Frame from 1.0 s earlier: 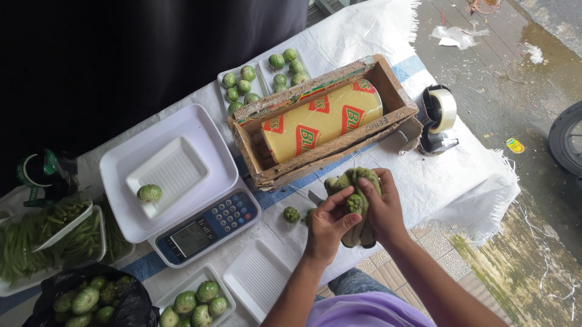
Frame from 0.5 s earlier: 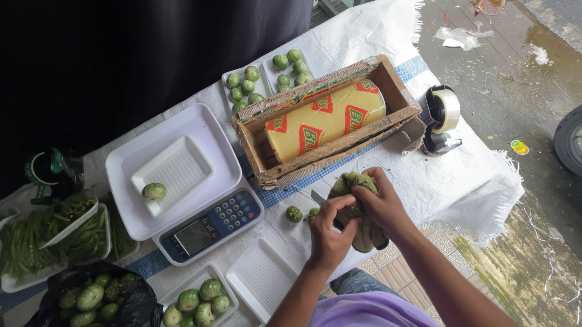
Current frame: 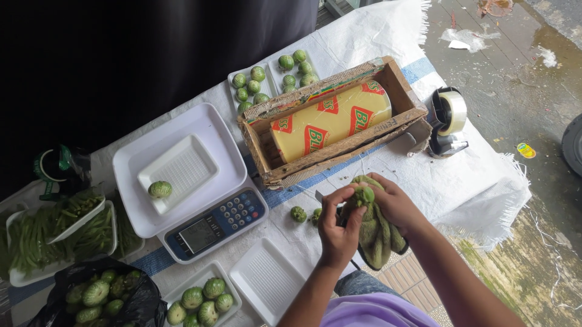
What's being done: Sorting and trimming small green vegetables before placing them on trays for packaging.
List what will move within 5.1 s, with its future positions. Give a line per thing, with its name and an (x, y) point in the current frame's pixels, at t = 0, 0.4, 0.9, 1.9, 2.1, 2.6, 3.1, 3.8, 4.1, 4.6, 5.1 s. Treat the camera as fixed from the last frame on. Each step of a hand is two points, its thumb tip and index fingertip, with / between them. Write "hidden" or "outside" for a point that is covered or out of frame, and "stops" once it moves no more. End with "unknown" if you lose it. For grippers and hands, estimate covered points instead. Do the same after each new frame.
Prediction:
green and black cloth glove: (375, 229) (395, 195) (410, 180) (410, 180) (410, 180) (401, 180) (340, 199) (341, 228) (354, 245) (329, 237) (316, 252)
blue-handled knife: (321, 197) (321, 197) (322, 197) (360, 225) (351, 211) (359, 217) (359, 217) (359, 217) (359, 217) (359, 217) (353, 206)
small round green eggplant: (364, 195) (323, 189) hidden (316, 216) (312, 206) stops
small round green eggplant: (318, 216) hidden hidden hidden (321, 215) (338, 211) (344, 210) (353, 210) (357, 210) (315, 186) (319, 200)
left hand: (362, 206)/(350, 190) (322, 193)/(329, 179) (308, 218)/(339, 195) (339, 216)/(332, 194) (327, 228)/(319, 204) (342, 228)/(334, 196) (364, 216)/(354, 198) (350, 209)/(349, 195) (367, 219)/(357, 194) (325, 199)/(308, 172) (299, 207)/(310, 181)
right hand: (358, 181)/(355, 188) (389, 167)/(391, 165) (341, 218)/(341, 208) (357, 218)/(357, 205) (359, 221)/(362, 199) (412, 186)/(419, 180) (356, 204)/(344, 180) (348, 213)/(338, 188) (361, 178)/(342, 169) (340, 203)/(322, 193) (358, 219)/(361, 203)

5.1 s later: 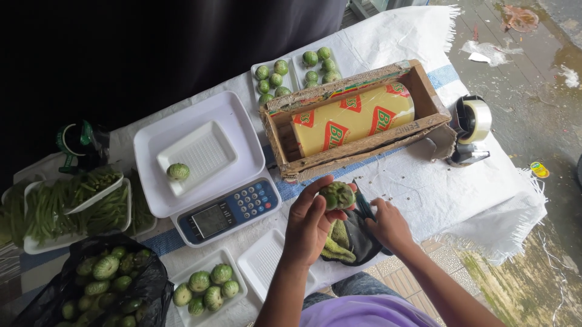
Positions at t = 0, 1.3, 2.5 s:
blue-handled knife: (365, 207) (341, 221) (334, 219)
small round green eggplant: (336, 195) (312, 206) (307, 216)
left hand: (318, 200)/(330, 176) (313, 221)/(308, 197) (322, 231)/(309, 194)
right hand: (368, 220)/(372, 205) (344, 238)/(333, 194) (331, 232)/(320, 193)

